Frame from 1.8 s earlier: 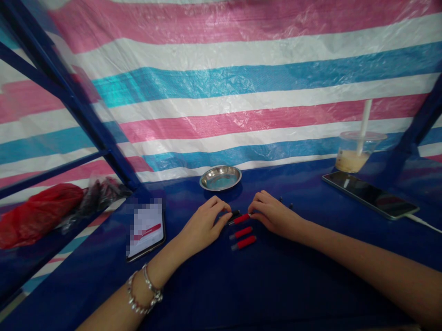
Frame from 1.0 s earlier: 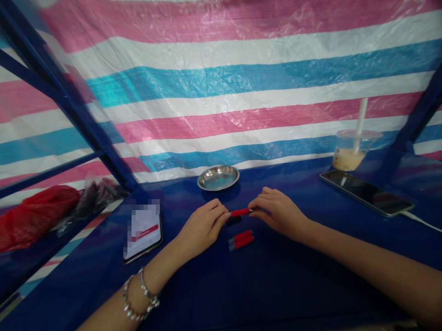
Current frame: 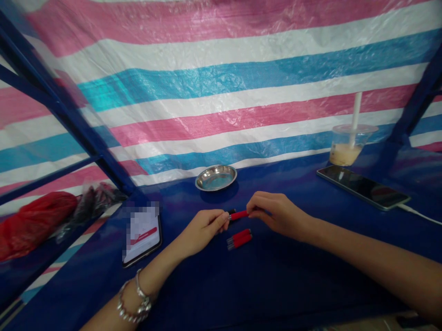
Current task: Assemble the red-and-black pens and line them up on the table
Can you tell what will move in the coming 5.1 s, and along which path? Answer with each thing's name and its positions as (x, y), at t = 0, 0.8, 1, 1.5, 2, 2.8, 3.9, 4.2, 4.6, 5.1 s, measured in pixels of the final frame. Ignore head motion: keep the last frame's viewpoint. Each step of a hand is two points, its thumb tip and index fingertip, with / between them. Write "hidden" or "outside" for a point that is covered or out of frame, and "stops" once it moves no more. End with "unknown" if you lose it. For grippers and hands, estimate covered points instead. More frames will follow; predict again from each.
red pen: (238, 216) (232, 213) (232, 219) (237, 231) (236, 228) (234, 222) stops
red pen: (239, 236) (239, 236) (239, 236) (239, 236) (240, 232) (236, 226) stops
red pen: (241, 241) (241, 241) (241, 241) (241, 241) (242, 237) (238, 229) stops
left hand: (232, 216)/(226, 232) (224, 209)/(216, 228) (228, 220)/(219, 232) (233, 229)/(224, 219) (238, 242)/(236, 212) (235, 235)/(234, 210) (235, 233)/(233, 210) (230, 217)/(219, 232) (227, 216)/(230, 221) (231, 231)/(227, 230)
right hand: (252, 213)/(250, 216) (261, 200)/(258, 202) (263, 200)/(263, 205) (263, 208)/(264, 211) (262, 208)/(258, 205) (252, 230)/(251, 225) (258, 211)/(257, 208) (267, 204)/(270, 202) (265, 208)/(266, 206) (258, 205)/(259, 204)

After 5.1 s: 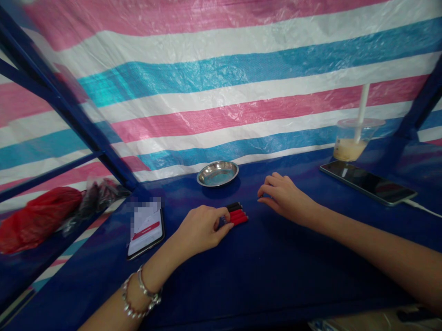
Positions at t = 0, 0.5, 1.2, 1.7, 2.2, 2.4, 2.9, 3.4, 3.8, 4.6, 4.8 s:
red pen: (238, 221) (239, 225) (240, 213) (240, 213) (241, 211) (240, 212) (241, 214) (233, 200) (223, 203) (228, 205) (228, 205)
left hand: (232, 225)/(228, 224) (233, 231)/(227, 232) (234, 222)/(230, 222) (234, 222)/(231, 221) (233, 220)/(230, 219) (233, 220)/(230, 219) (234, 221)/(231, 219) (225, 208)/(224, 206) (217, 206)/(215, 208) (232, 230)/(226, 227) (233, 225)/(229, 224)
right hand: (260, 199)/(260, 199) (259, 202)/(255, 202) (253, 211)/(252, 206) (253, 214)/(253, 208) (254, 208)/(251, 205) (252, 207)/(252, 206) (252, 210)/(258, 213) (256, 199)/(257, 195) (270, 196)/(271, 193) (261, 206)/(259, 204) (257, 214)/(256, 210)

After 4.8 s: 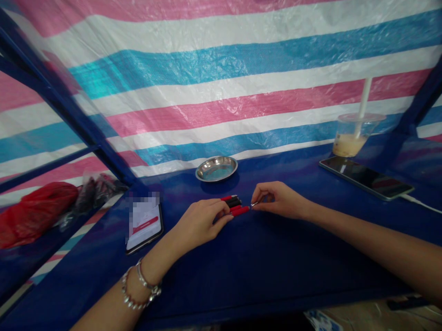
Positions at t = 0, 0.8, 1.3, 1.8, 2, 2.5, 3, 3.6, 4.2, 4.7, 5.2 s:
red pen: (240, 211) (239, 206) (239, 206) (239, 206) (237, 202) (219, 196) (224, 195) stops
left hand: (231, 219)/(228, 218) (232, 214)/(229, 213) (232, 213)/(229, 212) (232, 213)/(229, 211) (228, 207)/(226, 207) (212, 198)/(211, 199) (214, 196)/(216, 197) (230, 222)/(224, 217) (232, 216)/(229, 216) stops
right hand: (255, 208)/(254, 205) (250, 202)/(251, 207) (251, 202)/(255, 207) (251, 205)/(253, 206) (251, 203)/(252, 202) (276, 195)/(279, 191) (286, 198)/(283, 195) (269, 192)/(267, 192) (254, 209)/(254, 203) (251, 209)/(253, 206) (251, 202)/(253, 204)

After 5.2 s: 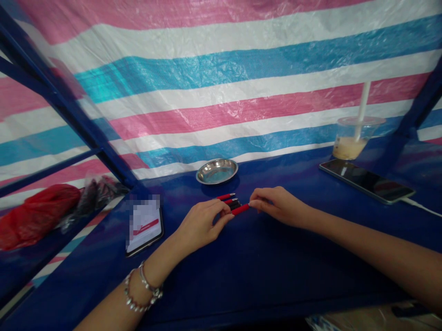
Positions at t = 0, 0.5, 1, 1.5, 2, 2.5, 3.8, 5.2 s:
red pen: (239, 210) (239, 210) (222, 193) (216, 196) (221, 197) stops
left hand: (232, 217)/(229, 217) (232, 217)/(229, 216) (217, 200)/(215, 200) (211, 199)/(209, 201) (213, 195)/(213, 196) (226, 218)/(222, 214) (232, 218)/(229, 218) (230, 214)/(228, 215)
right hand: (251, 205)/(253, 207) (251, 206)/(257, 212) (252, 199)/(253, 197) (260, 196)/(260, 195) (281, 193)/(284, 187) (278, 196)/(277, 196) (255, 212)/(254, 208) (252, 204)/(257, 209)

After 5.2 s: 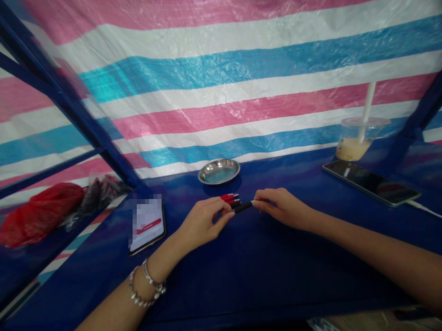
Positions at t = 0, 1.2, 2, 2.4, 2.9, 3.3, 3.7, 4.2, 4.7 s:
black pen: (242, 207) (243, 210) (215, 191) (219, 195) (224, 195) stops
left hand: (233, 215)/(231, 215) (233, 217)/(230, 218) (207, 197)/(206, 198) (210, 199)/(211, 196) (213, 196)/(213, 191) (220, 201)/(221, 197) (222, 206)/(224, 201) (226, 214)/(224, 207) (228, 216)/(225, 214)
right hand: (255, 205)/(259, 210) (257, 208)/(258, 211) (264, 193)/(263, 189) (277, 185)/(276, 184) (278, 189)/(279, 189) (276, 188)/(276, 188) (275, 189)/(275, 187) (273, 189)/(272, 188) (267, 195)/(265, 193)

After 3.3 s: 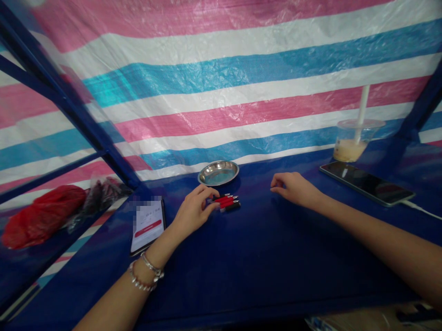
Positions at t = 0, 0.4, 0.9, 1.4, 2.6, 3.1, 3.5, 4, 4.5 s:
black pen: (231, 208) (231, 208) (231, 208) (234, 212) (240, 208) (240, 208) (240, 208) (213, 192) (218, 196)
left hand: (218, 203)/(219, 198) (220, 207)/(223, 202) (225, 215)/(223, 208) (227, 217)/(224, 214) (231, 215)/(229, 214) (231, 214)/(229, 213) (230, 214)/(230, 214) (208, 197)/(205, 198) (209, 202)/(211, 201)
right hand: (274, 190)/(273, 189) (273, 190)/(272, 189) (271, 190)/(269, 189) (265, 196)/(263, 195) (251, 206)/(252, 210) (252, 207)/(252, 205) (252, 207)/(255, 211) (253, 207)/(252, 201) (253, 208)/(251, 203)

